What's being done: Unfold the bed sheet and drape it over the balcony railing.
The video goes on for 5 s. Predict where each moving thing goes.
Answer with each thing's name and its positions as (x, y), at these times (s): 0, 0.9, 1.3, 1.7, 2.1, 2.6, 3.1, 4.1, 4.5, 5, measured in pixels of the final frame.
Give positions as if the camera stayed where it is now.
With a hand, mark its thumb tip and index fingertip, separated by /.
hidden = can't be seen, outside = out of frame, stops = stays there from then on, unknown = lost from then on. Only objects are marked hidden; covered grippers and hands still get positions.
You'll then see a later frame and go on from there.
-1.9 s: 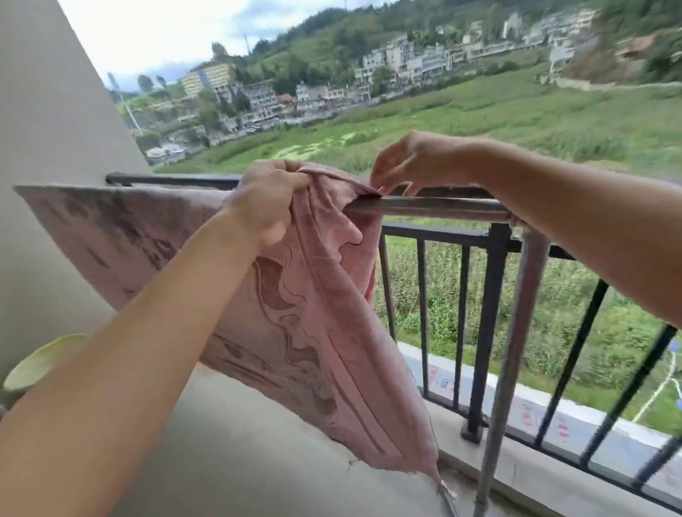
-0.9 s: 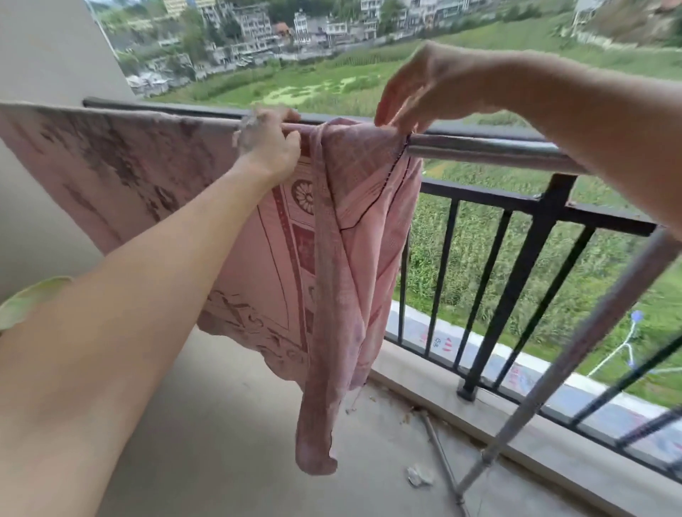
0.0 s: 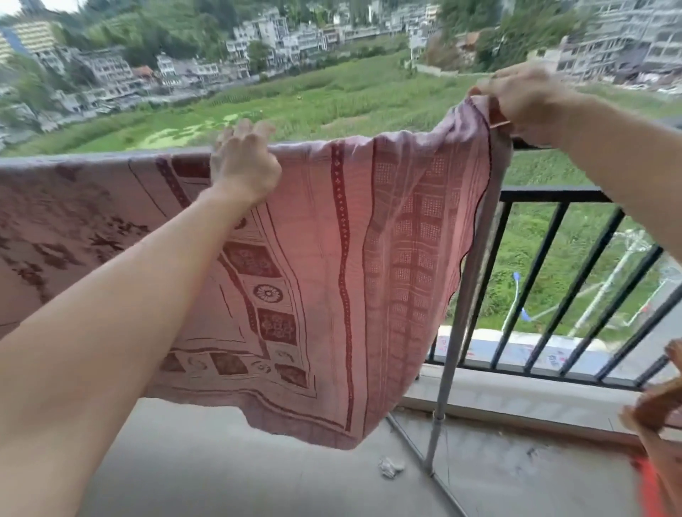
pink floral bed sheet: (234, 288) (260, 272) (265, 252) (274, 249) (307, 242) (340, 228) (340, 221) (233, 196) stops
left hand: (259, 155)/(263, 130) (320, 121)/(316, 136) (314, 92)/(315, 108) (349, 100)/(340, 123) (401, 66)/(390, 84) (440, 59)/(434, 66) (416, 72)/(414, 61) (110, 231)/(109, 234) (32, 278)/(23, 283) (68, 267)/(65, 275)
right hand: (475, 89)/(465, 107) (485, 112)/(477, 132) (513, 55)/(512, 41) (456, 123)/(462, 122) (503, 77)/(506, 94) (545, 61)/(553, 64) (547, 69)/(549, 72) (225, 161)/(224, 160) (139, 186)/(139, 182) (147, 192)/(142, 188)

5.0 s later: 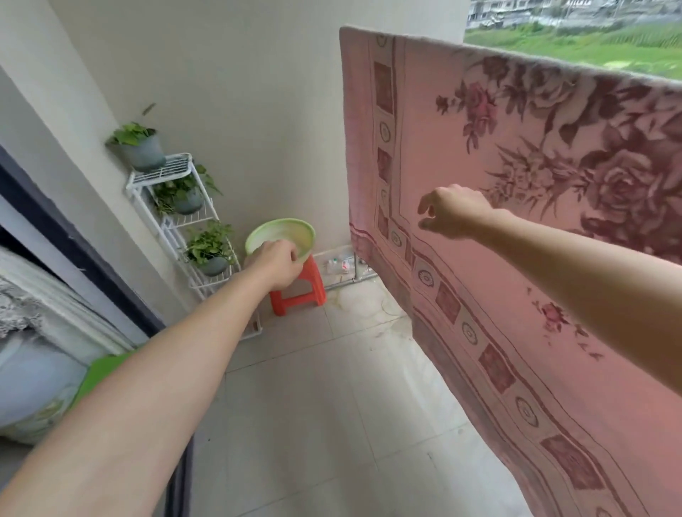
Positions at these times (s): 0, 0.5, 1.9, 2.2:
pink floral bed sheet: (522, 267) (522, 267) outside outside
left hand: (300, 261)/(294, 265) (313, 249)/(310, 247) (630, 95)/(623, 99) outside/(680, 113)
right hand: (416, 222)/(417, 212) (406, 216)/(405, 208) outside outside

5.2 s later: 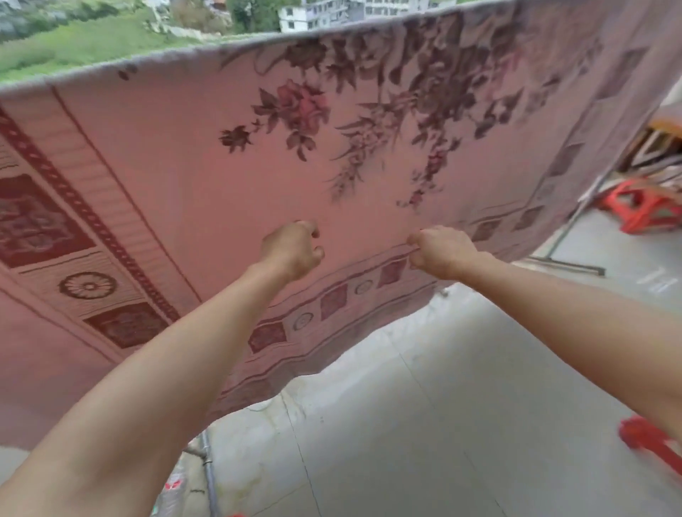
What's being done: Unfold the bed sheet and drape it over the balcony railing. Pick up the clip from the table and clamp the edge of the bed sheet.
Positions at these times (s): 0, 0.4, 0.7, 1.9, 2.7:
left hand: (321, 246)/(317, 233) (419, 248)/(419, 239) (485, 223)/(486, 220) (655, 185)/(650, 180) outside
right hand: (410, 256)/(407, 242) (533, 284)/(534, 271) (602, 279)/(608, 269) outside outside

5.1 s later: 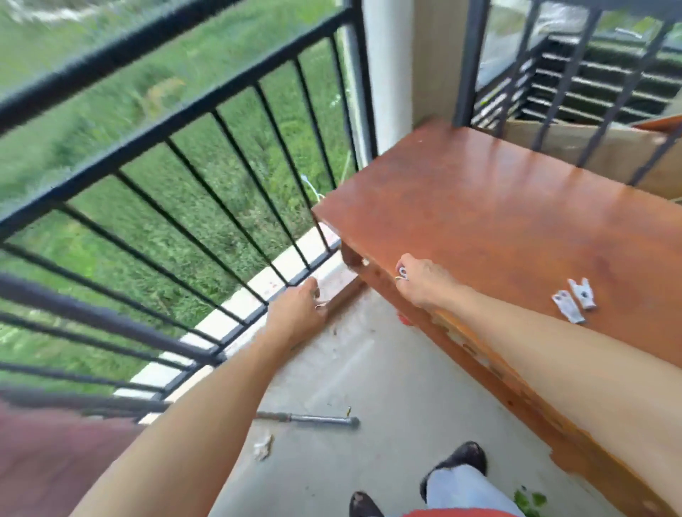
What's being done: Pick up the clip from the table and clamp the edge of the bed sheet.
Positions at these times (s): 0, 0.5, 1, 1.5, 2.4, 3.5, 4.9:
white plastic clip: (403, 274) (214, 294) outside outside outside outside outside
white plastic clip: (319, 302) outside hidden hidden hidden hidden hidden
left hand: (322, 305)/(317, 294) outside unknown
right hand: (399, 280)/(399, 272) (14, 379)/(54, 365) outside outside unknown

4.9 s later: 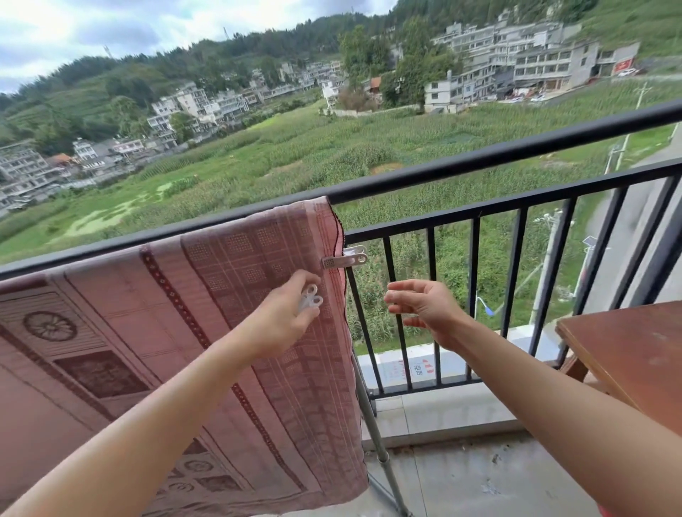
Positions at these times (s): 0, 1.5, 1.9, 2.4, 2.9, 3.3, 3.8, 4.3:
pink floral bed sheet: (170, 368) (316, 326) (329, 322) (376, 317) (396, 300) (395, 291) (413, 287) (423, 275)
white plastic clip: (310, 298) (487, 370) (511, 362) (593, 402) (619, 394) (632, 386) (578, 337) (554, 327)
left hand: (320, 303)/(323, 283) (417, 314)/(427, 314) (439, 318)/(441, 319) (471, 313)/(477, 320) (504, 319)/(504, 331) (501, 318)/(493, 326) (523, 292)/(527, 299) (546, 292)/(550, 301)
right hand: (387, 296)/(387, 292) (490, 367)/(498, 378) (516, 358)/(520, 365) (589, 394)/(598, 387) (616, 383)/(619, 377) (626, 375)/(632, 370) (592, 342)/(589, 337) (569, 326)/(572, 327)

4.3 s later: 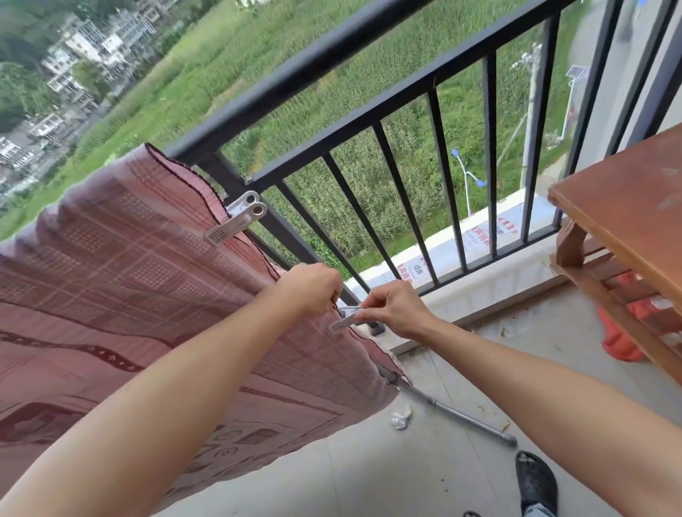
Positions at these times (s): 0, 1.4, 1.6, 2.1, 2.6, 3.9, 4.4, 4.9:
pink floral bed sheet: (160, 336) hidden hidden hidden hidden (162, 366) stops
white plastic clip: (347, 318) hidden hidden hidden hidden (378, 360) (378, 360) hidden
white plastic clip: hidden outside outside outside outside (609, 443) outside outside
left hand: (324, 292)/(334, 296) outside outside outside outside (564, 429)/(555, 427) outside outside
right hand: (355, 318)/(362, 314) outside outside outside outside (669, 370)/(647, 350) outside/(364, 508) outside

